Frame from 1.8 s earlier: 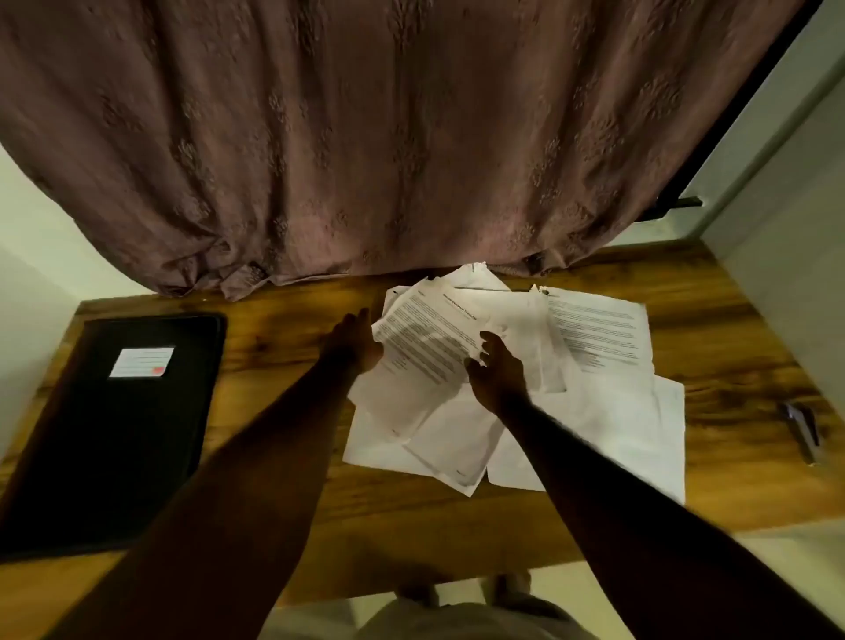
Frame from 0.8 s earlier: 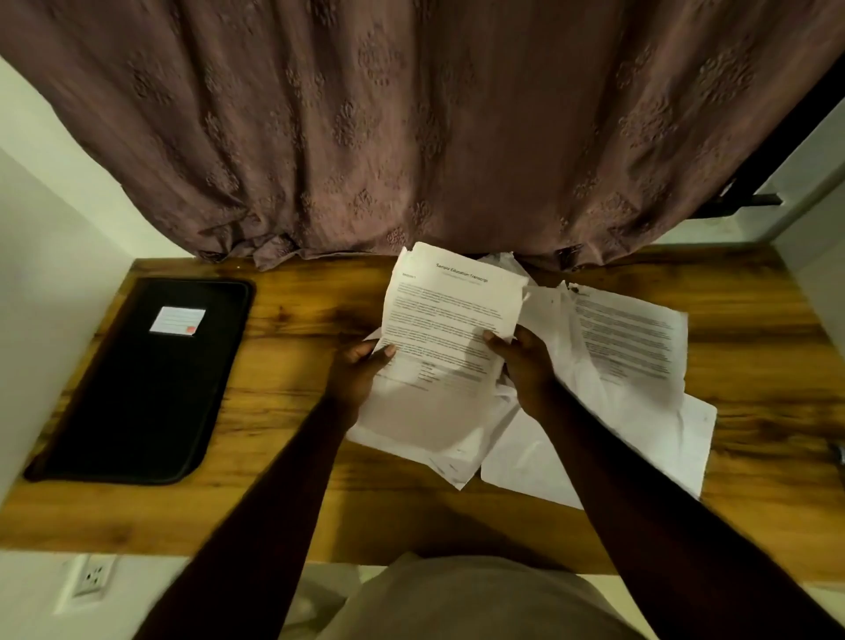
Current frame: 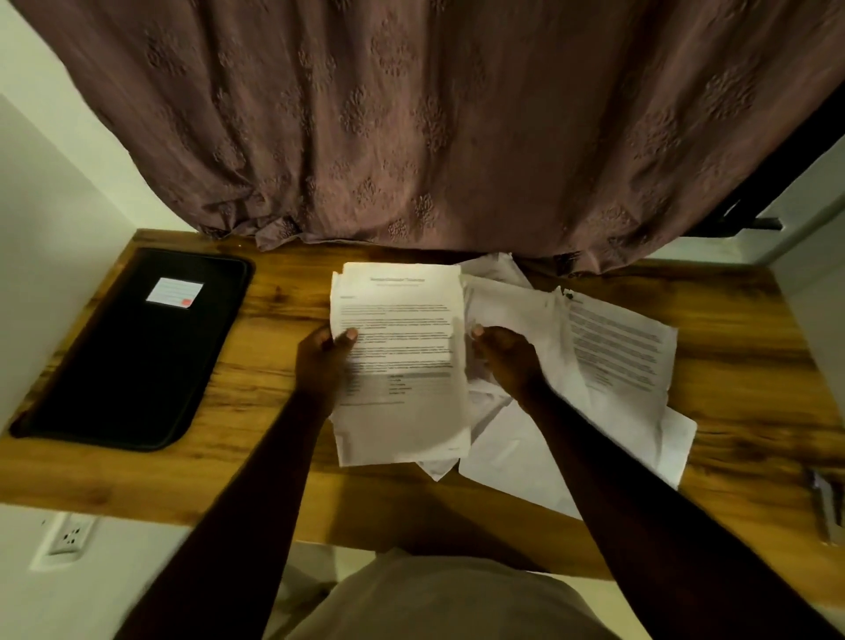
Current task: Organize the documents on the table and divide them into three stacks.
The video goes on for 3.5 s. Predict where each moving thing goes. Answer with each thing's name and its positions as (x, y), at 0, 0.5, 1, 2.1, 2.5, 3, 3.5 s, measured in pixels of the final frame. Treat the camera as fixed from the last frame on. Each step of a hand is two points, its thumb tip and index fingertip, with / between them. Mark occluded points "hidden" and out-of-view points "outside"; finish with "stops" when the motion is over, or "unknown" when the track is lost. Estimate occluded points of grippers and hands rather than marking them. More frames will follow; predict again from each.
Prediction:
stack of printed pages with title sheet: (400, 363) (327, 403) (330, 409) (322, 412) (268, 399) (354, 411) (345, 398)
printed sheet with dark corner dot: (515, 317) (468, 327) (472, 339) (481, 343) (383, 361) (473, 290) (473, 290)
printed sheet with ragged top edge: hidden hidden hidden hidden (497, 338) (490, 339) (441, 251)
left hand: (357, 332)/(359, 327) (276, 388)/(284, 381) (276, 393)/(286, 388) (271, 394)/(278, 394) (219, 384)/(227, 381) (313, 382)/(316, 380) (294, 375)/(298, 377)
right hand: (473, 331)/(469, 341) (429, 369)/(438, 335) (415, 368)/(437, 344) (446, 361)/(453, 361) (345, 351)/(347, 354) (491, 320)/(509, 284) (505, 261)/(493, 246)

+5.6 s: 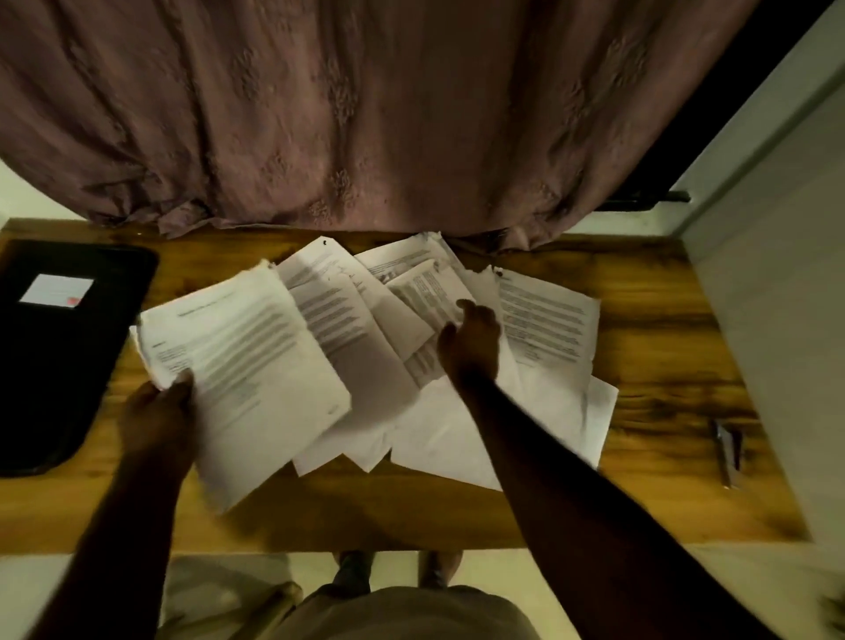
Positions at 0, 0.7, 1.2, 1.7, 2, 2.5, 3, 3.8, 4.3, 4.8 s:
stack of printed pages with title sheet: (244, 376) (388, 370) (388, 355) (373, 367) (350, 378) (311, 388) (311, 387) (341, 360) (403, 301) (409, 344)
creased printed sheet with corner hole: (548, 350) (556, 351) (585, 323) (621, 370) (615, 379) (589, 376) stops
printed sheet with torn corners: (429, 310) (468, 312) (468, 312) (468, 312) (468, 312) (431, 321) (433, 312) (492, 224) (508, 294) (480, 371)
left hand: (200, 368)/(204, 364) (342, 343)/(344, 333) (343, 332)/(340, 319) (332, 344)/(326, 332) (304, 350)/(298, 343) (256, 366)/(254, 366) (257, 365)/(257, 363) (280, 320)/(287, 303) (335, 257)/(340, 262) (358, 308)/(338, 291)
right hand: (445, 326)/(454, 303) (554, 345)/(594, 332) (615, 303)/(619, 300) (641, 337)/(652, 336) (580, 322)/(605, 312) (462, 325)/(476, 313) (470, 318)/(474, 315) (577, 136)/(576, 130) (518, 189)/(516, 180) (518, 234)/(468, 242)

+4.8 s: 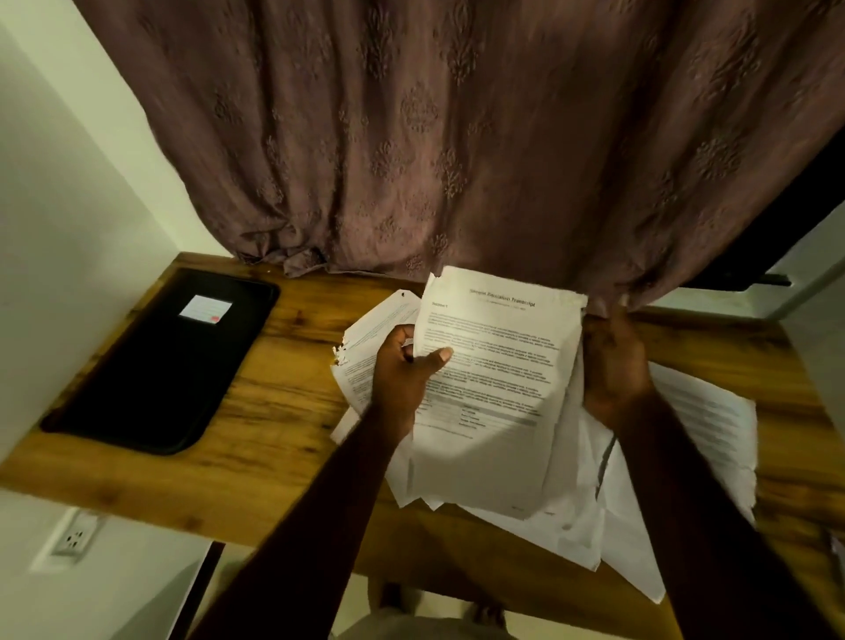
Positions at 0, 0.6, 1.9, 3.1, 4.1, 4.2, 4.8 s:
stack of printed pages with title sheet: (491, 389) (364, 464) (374, 413) (367, 450) (345, 411) (361, 396) (410, 417)
printed sheet with dark corner dot: (383, 323) (383, 323) hidden (393, 351) (397, 344) (411, 341) hidden
printed sheet with ragged top edge: (359, 376) (421, 381) (466, 314) hidden hidden hidden hidden
left hand: (450, 351)/(434, 334) (322, 434)/(325, 428) (319, 388)/(326, 366) (333, 450)/(332, 436) (310, 409)/(313, 394) (326, 392)/(329, 378) (385, 397)/(376, 377)
right hand: (604, 300)/(554, 304) (426, 401)/(432, 394) (508, 325)/(511, 319) (424, 376)/(439, 363) (455, 356)/(453, 350) (454, 362)/(449, 356) (462, 399)/(453, 398)

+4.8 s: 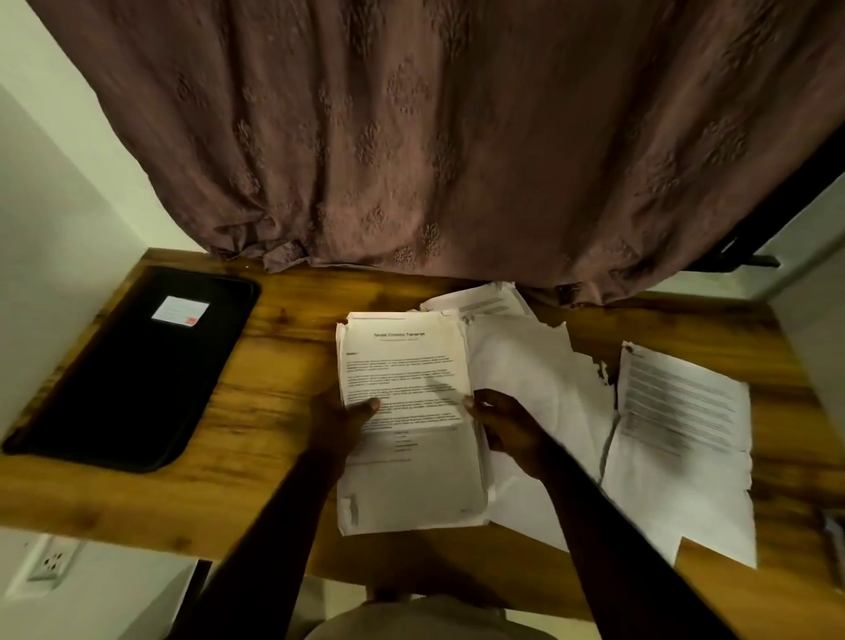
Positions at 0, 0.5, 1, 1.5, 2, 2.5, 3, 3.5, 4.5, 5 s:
stack of printed pages with title sheet: (409, 420) (387, 343) (443, 329) (517, 390) (518, 407) (509, 416) (471, 387) (407, 397) (418, 412) (392, 403)
creased printed sheet with corner hole: (683, 449) (683, 449) (683, 449) (683, 449) (681, 439) (681, 437) (688, 387) (557, 368) (507, 392) (530, 409)
left hand: (381, 400)/(371, 378) (362, 362)/(350, 327) (409, 350)/(406, 338) (486, 383)/(486, 366) (487, 396)/(482, 382) (484, 403)/(492, 383) (438, 382)/(446, 361) (373, 397)/(381, 372) (387, 408)/(390, 387) (362, 407)/(369, 384)
right hand: (463, 399)/(453, 398) (439, 355)/(441, 331) (474, 351)/(477, 337) (543, 413)/(543, 391) (690, 449)/(738, 451) (724, 438)/(722, 454) (724, 398)/(720, 389) (579, 374)/(582, 359) (488, 399)/(486, 385) (555, 395)/(585, 384)

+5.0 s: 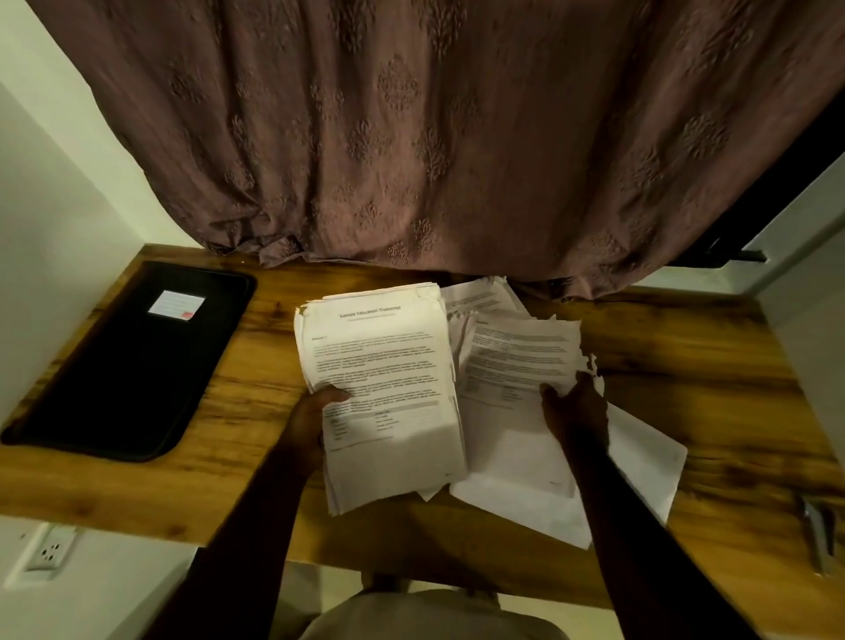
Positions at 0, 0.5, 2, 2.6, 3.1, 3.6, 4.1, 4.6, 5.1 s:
stack of printed pages with title sheet: (383, 393) (387, 394) (334, 382) (328, 404) (263, 434) (259, 431) (243, 417) (256, 437) (276, 468)
printed sheet with frayed corner: hidden hidden (448, 346) (392, 392) hidden hidden hidden hidden hidden
printed sheet with blank back: (412, 345) (412, 345) (412, 345) (412, 345) (395, 374) (395, 370) (379, 338) (413, 371) (417, 376)
left hand: (354, 396)/(361, 375) (359, 385)/(362, 369) (296, 385)/(301, 369) (291, 402)/(295, 381) (227, 435)/(214, 410) (224, 430)/(215, 405) (193, 435)/(193, 408) (210, 454)/(220, 421) (240, 463)/(235, 435)
right hand: (543, 386)/(573, 375) (443, 369)/(433, 359) (484, 341)/(485, 328) (378, 375)/(371, 372) (377, 422)/(399, 384) (398, 396)/(401, 376) (414, 352)/(408, 337) (484, 351)/(442, 352) (458, 406)/(467, 388)

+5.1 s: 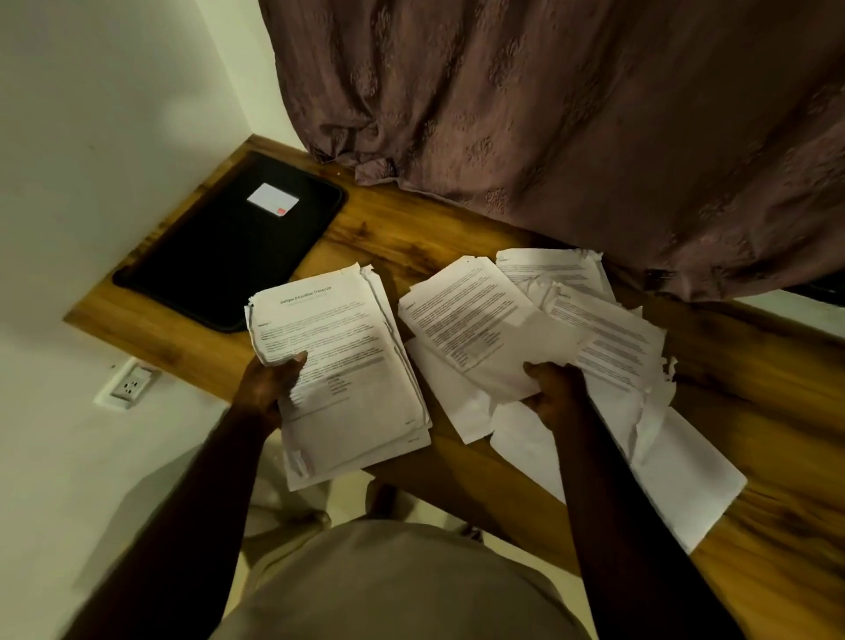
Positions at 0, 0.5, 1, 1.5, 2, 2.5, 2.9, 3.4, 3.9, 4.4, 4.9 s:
stack of printed pages with title sheet: (338, 372) (344, 383) (326, 330) (415, 354) (411, 306) (430, 290) (479, 282) (579, 365) (581, 366) (578, 300) (548, 287)
creased printed sheet with corner hole: (610, 376) (610, 376) (610, 376) (610, 376) (610, 376) (610, 376) (610, 376) (610, 376) (656, 349) hidden hidden
left hand: (310, 357)/(309, 332) (312, 364)/(314, 348) (289, 340)/(286, 313) (378, 338)/(374, 315) (371, 295)/(342, 249) (413, 312)/(406, 278) (456, 275)/(455, 253) (566, 349)/(548, 338) (565, 346)/(549, 336) (542, 322)/(544, 290) (517, 308)/(519, 270)
right hand: (522, 367)/(533, 353) (513, 381)/(527, 370) (509, 385)/(521, 367) (473, 412)/(471, 390) (512, 353)/(514, 323) (467, 341)/(475, 316) (519, 298)/(526, 288) (614, 386)/(625, 382) (619, 389)/(620, 381) (629, 338)/(643, 320) (579, 323)/(607, 289)

